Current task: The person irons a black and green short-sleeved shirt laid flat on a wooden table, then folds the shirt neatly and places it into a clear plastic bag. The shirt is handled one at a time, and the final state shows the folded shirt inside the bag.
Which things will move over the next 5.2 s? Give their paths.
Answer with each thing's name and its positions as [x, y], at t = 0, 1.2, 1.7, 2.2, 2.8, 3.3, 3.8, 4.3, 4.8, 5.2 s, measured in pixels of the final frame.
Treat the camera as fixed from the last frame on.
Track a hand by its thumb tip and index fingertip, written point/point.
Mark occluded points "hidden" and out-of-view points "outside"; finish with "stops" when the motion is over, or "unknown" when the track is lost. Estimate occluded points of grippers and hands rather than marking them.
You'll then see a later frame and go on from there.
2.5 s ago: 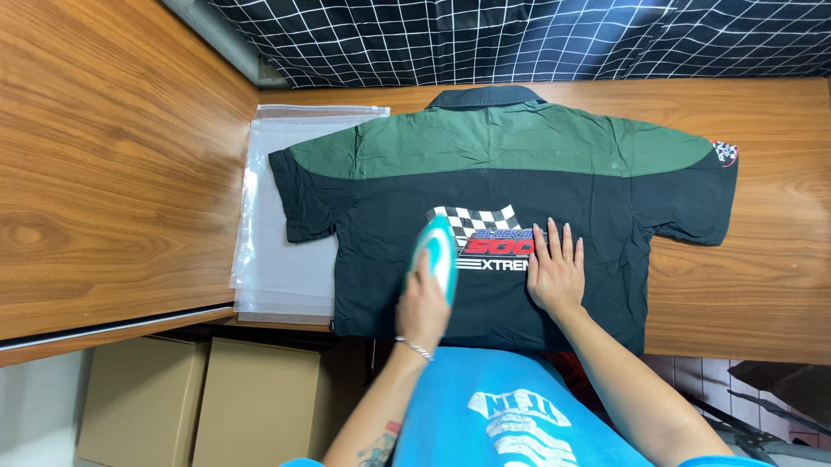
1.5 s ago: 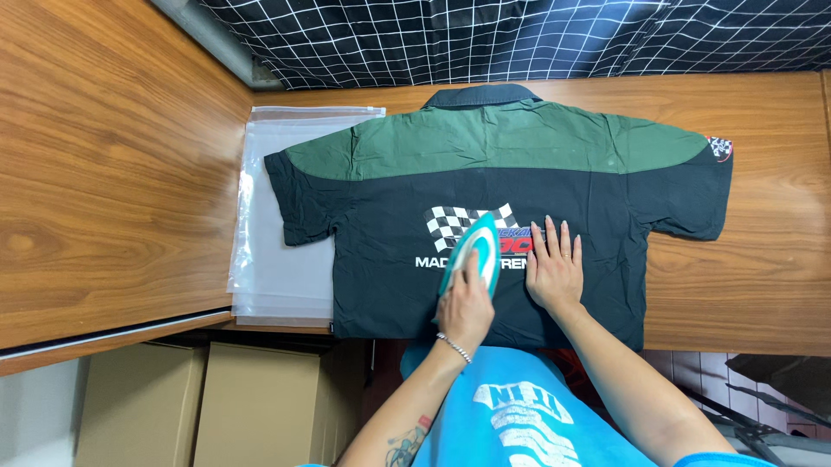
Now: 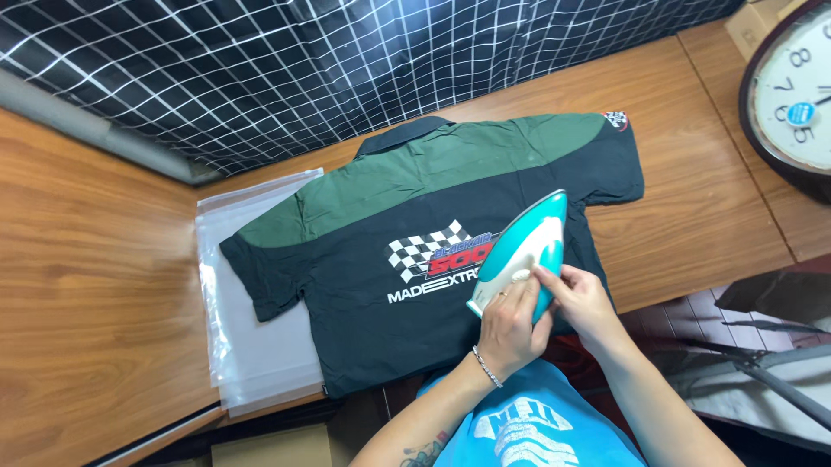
teal and white iron: [525, 253] [681, 236] stops
black and green short-sleeved shirt: [435, 246] [435, 246] [435, 246] [444, 234] [426, 245] [420, 248] stops
left hand: [553, 305]/[542, 275] [439, 282]/[420, 252] [440, 284]/[421, 253] [435, 275]/[418, 252] [405, 195]/[399, 197] [384, 218]/[380, 218] [383, 216]/[376, 217] [503, 273]/[494, 270] [476, 263]/[461, 260] [470, 259]/[471, 264]
right hand: [537, 267]/[535, 279] [679, 260]/[691, 258] [583, 248]/[602, 239] [581, 150]/[597, 162] [516, 263]/[525, 226] [553, 325]/[561, 310] [549, 355]/[550, 343] [530, 378]/[531, 363] [509, 400]/[510, 389] [486, 411]/[497, 404]

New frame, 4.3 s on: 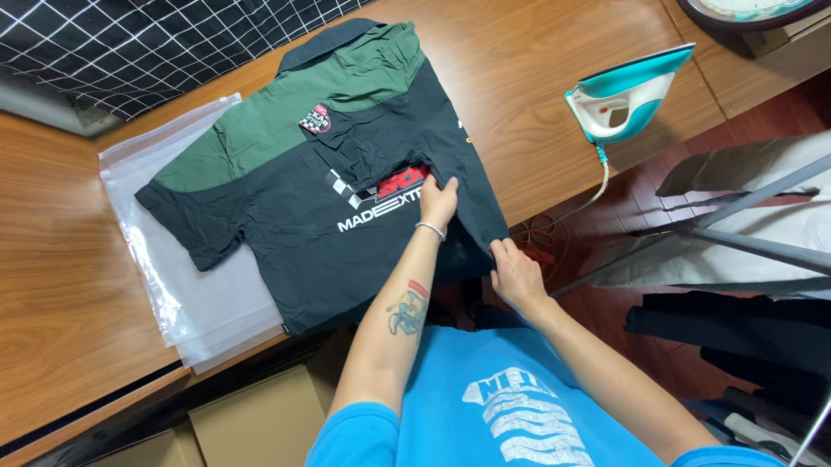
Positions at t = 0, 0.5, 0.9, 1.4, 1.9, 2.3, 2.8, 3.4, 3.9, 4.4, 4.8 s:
black and green short-sleeved shirt: [364, 169] [358, 170] [360, 171] [360, 172] [359, 172] [356, 173] [357, 174] [355, 173] [358, 173] [346, 190] [352, 172]
left hand: [456, 177]/[447, 178] [428, 174]/[413, 177] [421, 171]/[423, 177] [458, 199]/[446, 201] [451, 224]/[438, 225] [459, 253]/[444, 247] [451, 265]/[442, 261] [479, 289]/[460, 284] [440, 220]/[433, 225] [380, 184]/[373, 203] [338, 167]/[327, 173]
right hand: [496, 273]/[496, 258] [480, 301]/[480, 291] [460, 315]/[470, 306] [494, 273]/[491, 279] [484, 268]/[486, 262] [493, 242]/[494, 240] [497, 237]/[497, 235] [497, 239]/[499, 241] [489, 223]/[494, 230] [464, 189]/[477, 186] [457, 166]/[470, 164]

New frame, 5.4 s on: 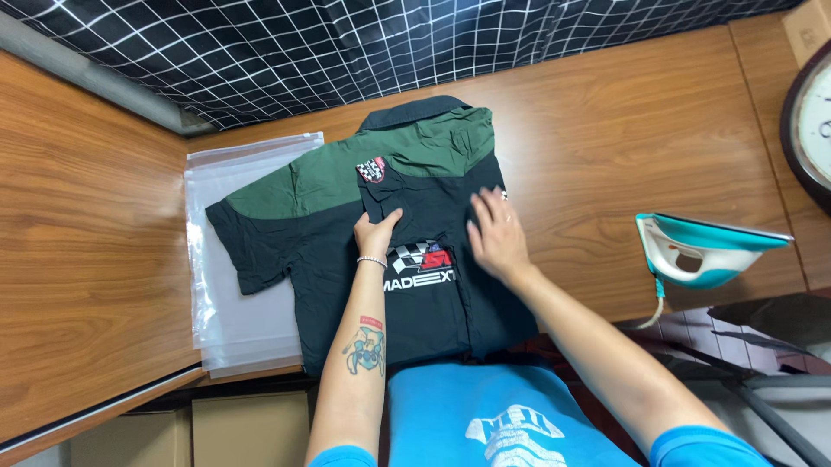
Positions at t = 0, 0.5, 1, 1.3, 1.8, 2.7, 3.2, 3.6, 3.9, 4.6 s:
black and green short-sleeved shirt: [400, 231] [401, 228] [400, 228] [399, 224] [402, 229] [400, 227] [403, 224] [447, 208] [458, 209] [470, 209]
left hand: [403, 211]/[383, 211] [381, 189]/[367, 186] [378, 188]/[373, 196] [448, 227]/[467, 202] [481, 265]/[500, 240] [490, 272]/[489, 246] [469, 266]/[448, 230] [516, 238]/[498, 206] [430, 240]/[410, 213] [324, 212]/[286, 221]
right hand: [469, 226]/[472, 197] [462, 178]/[464, 147] [454, 181]/[455, 151] [483, 161]/[459, 167] [481, 142]/[476, 144] [463, 164]/[464, 132] [465, 224]/[463, 195] [520, 206]/[517, 178] [534, 202]/[535, 173] [506, 222]/[504, 192]

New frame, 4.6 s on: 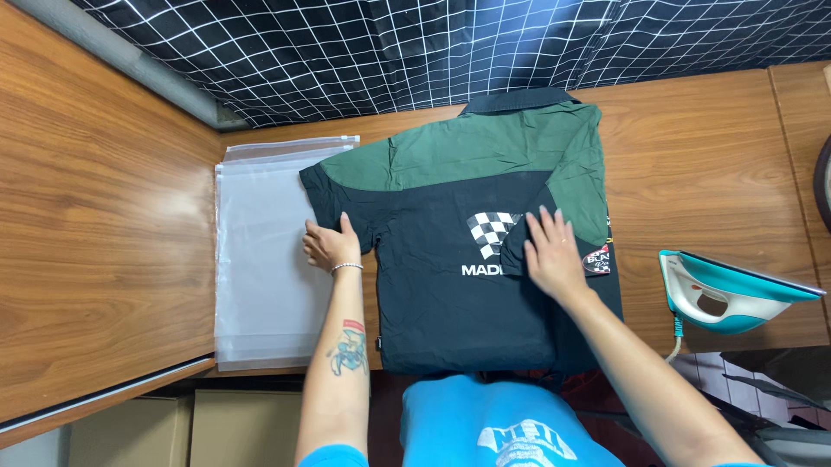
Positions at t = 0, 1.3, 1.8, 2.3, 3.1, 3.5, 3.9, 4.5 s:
black and green short-sleeved shirt: [491, 227] [515, 232] [528, 232] [525, 231] [530, 250] [529, 252] [526, 250] [525, 246]
left hand: [346, 217]/[308, 222] [422, 330]/[412, 311] [475, 372]/[479, 334] [495, 382]/[497, 357] [457, 404]/[459, 408] [466, 406]/[469, 411] [480, 366]/[478, 353] [480, 307]/[471, 275]
right hand: [528, 245]/[528, 215] [519, 126]/[516, 128] [548, 165]/[575, 135] [496, 305]/[502, 316] [516, 306]/[510, 310] [506, 338]/[512, 332] [506, 334]/[511, 332] [535, 256]/[548, 251]

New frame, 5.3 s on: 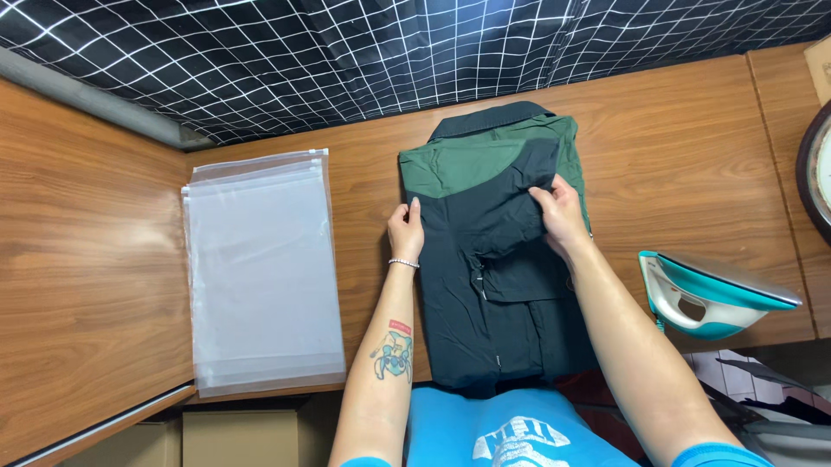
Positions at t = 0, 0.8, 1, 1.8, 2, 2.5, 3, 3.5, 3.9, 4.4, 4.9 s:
black and green short-sleeved shirt: [500, 246] [516, 243] [492, 241] [488, 239] stops
left hand: [416, 200]/[418, 213] [437, 197]/[436, 206] [411, 198]/[408, 206] [414, 229]/[403, 208] [424, 237]/[404, 211] [427, 220]/[425, 196] [418, 174]/[416, 179] [407, 170]/[412, 178] [442, 215]/[429, 182] [437, 204]/[411, 175] [472, 276]/[477, 236]
right hand: [533, 186]/[533, 182] [559, 190]/[552, 184] [530, 186]/[531, 176] [511, 183]/[516, 173] [502, 189]/[510, 180] [498, 167]/[504, 167] [465, 255]/[448, 250] [483, 274]/[483, 277] [468, 265]/[465, 231] [464, 269]/[464, 236] [518, 289]/[519, 260]

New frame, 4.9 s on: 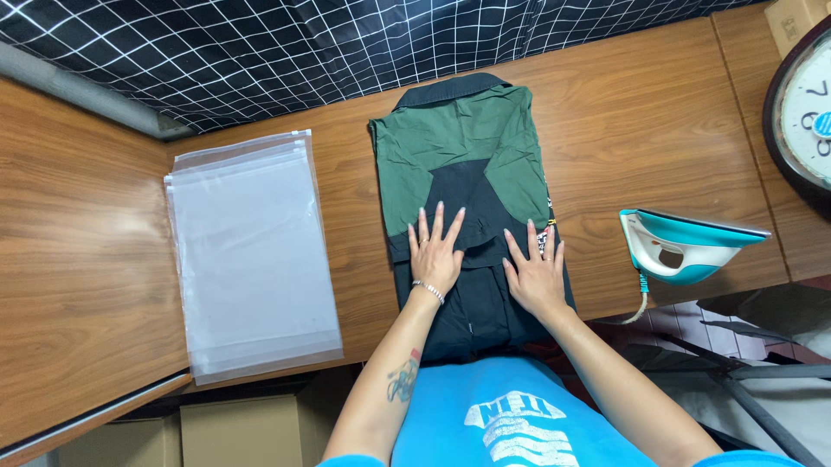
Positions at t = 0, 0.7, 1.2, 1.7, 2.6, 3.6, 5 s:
black and green short-sleeved shirt: [470, 218] [470, 218] [466, 214] [459, 217] [455, 258] [464, 231] [449, 117]
left hand: [460, 251]/[462, 211] [465, 254]/[481, 216] [410, 285]/[403, 279] [399, 301]/[384, 301] [403, 392]/[389, 350] [388, 336]/[384, 331] [372, 94]/[365, 90]
right hand: [505, 262]/[504, 233] [502, 264]/[500, 244] [530, 273]/[548, 250] [535, 291]/[553, 283] [536, 383]/[546, 335] [569, 292]/[567, 286] [515, 77]/[523, 64]

